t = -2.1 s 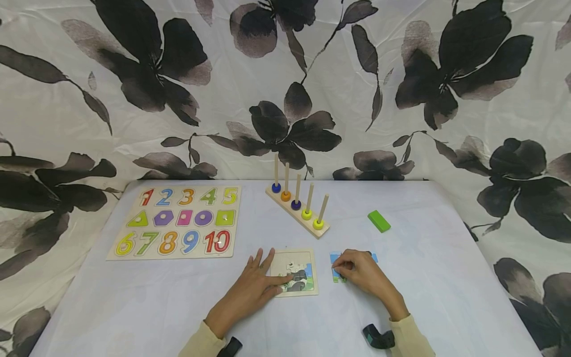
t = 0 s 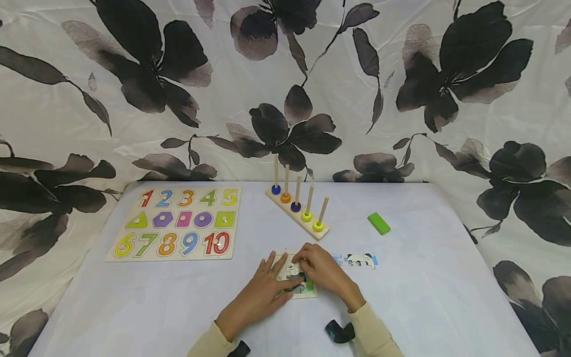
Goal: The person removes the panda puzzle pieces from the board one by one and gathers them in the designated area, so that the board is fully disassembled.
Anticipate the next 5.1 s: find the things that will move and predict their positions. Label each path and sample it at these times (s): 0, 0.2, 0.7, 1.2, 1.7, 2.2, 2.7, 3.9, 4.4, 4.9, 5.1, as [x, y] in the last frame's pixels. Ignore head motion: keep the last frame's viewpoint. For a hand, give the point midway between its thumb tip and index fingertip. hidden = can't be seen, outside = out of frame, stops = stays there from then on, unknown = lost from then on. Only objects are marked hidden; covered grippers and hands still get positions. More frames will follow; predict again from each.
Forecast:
black and white panda torso puzzle piece: [294, 272] [293, 272] [293, 271] [293, 271] [292, 270] [292, 271] [293, 270] [345, 267] [355, 271] stops
right hand: [288, 260] [288, 260] [287, 260] [287, 259] [286, 261] [284, 265] [287, 261] [338, 258] [350, 265] [352, 270] [352, 270]

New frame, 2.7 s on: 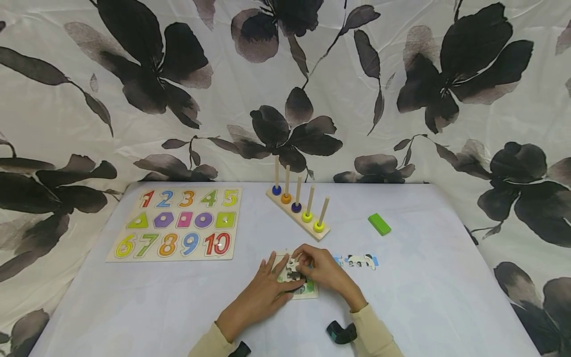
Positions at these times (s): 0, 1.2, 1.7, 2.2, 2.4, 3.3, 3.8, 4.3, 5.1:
black and white panda torso puzzle piece: [294, 271] [345, 268] [356, 272] stops
right hand: [287, 261] [338, 259] [350, 266] [352, 271] [352, 271] [351, 270] [330, 265] [295, 268] [293, 270]

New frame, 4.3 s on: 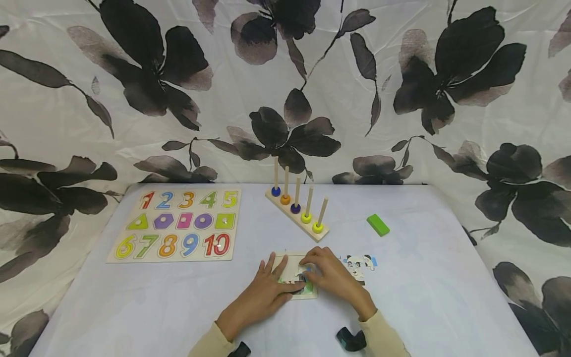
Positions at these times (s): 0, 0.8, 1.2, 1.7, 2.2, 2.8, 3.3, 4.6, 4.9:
blue and black panda puzzle edge piece: [304, 274] [305, 275] [305, 274] [304, 274] [303, 275] [303, 272] [304, 271] [358, 268] [374, 273]
right hand: [294, 268] [292, 271] [291, 269] [292, 267] [295, 268] [293, 272] [293, 272] [349, 265] [362, 270]

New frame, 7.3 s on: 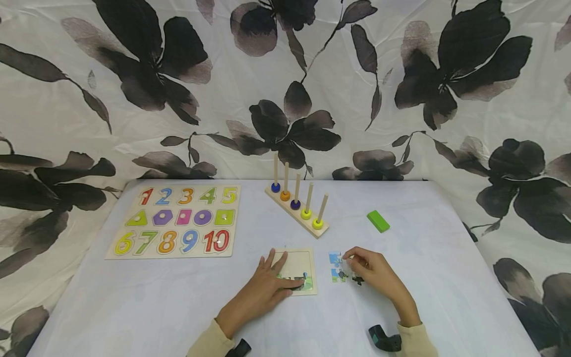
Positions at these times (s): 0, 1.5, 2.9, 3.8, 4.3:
left hand: [290, 285] [286, 297] stops
right hand: [337, 259] [274, 271] [272, 273] stops

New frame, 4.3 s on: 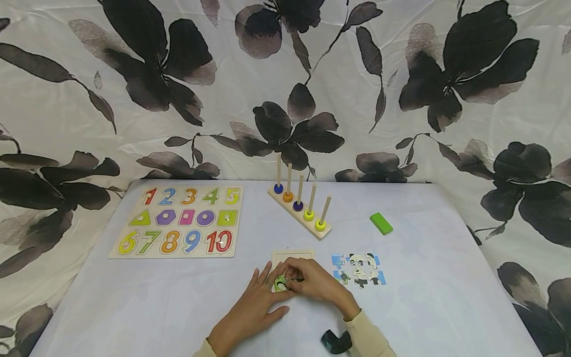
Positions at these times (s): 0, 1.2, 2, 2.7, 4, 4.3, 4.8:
green panda puzzle corner piece: [281, 284] [308, 275] [338, 276] [344, 291] stops
right hand: [275, 278] [302, 268] [331, 268] [335, 284] stops

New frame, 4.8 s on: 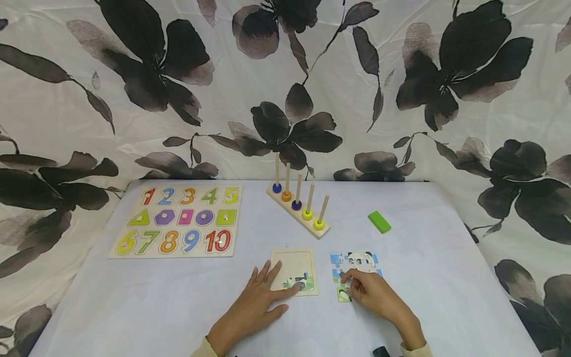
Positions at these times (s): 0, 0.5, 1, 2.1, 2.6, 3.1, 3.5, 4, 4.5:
right hand: [335, 284] [327, 279] [296, 272] [289, 279] stops

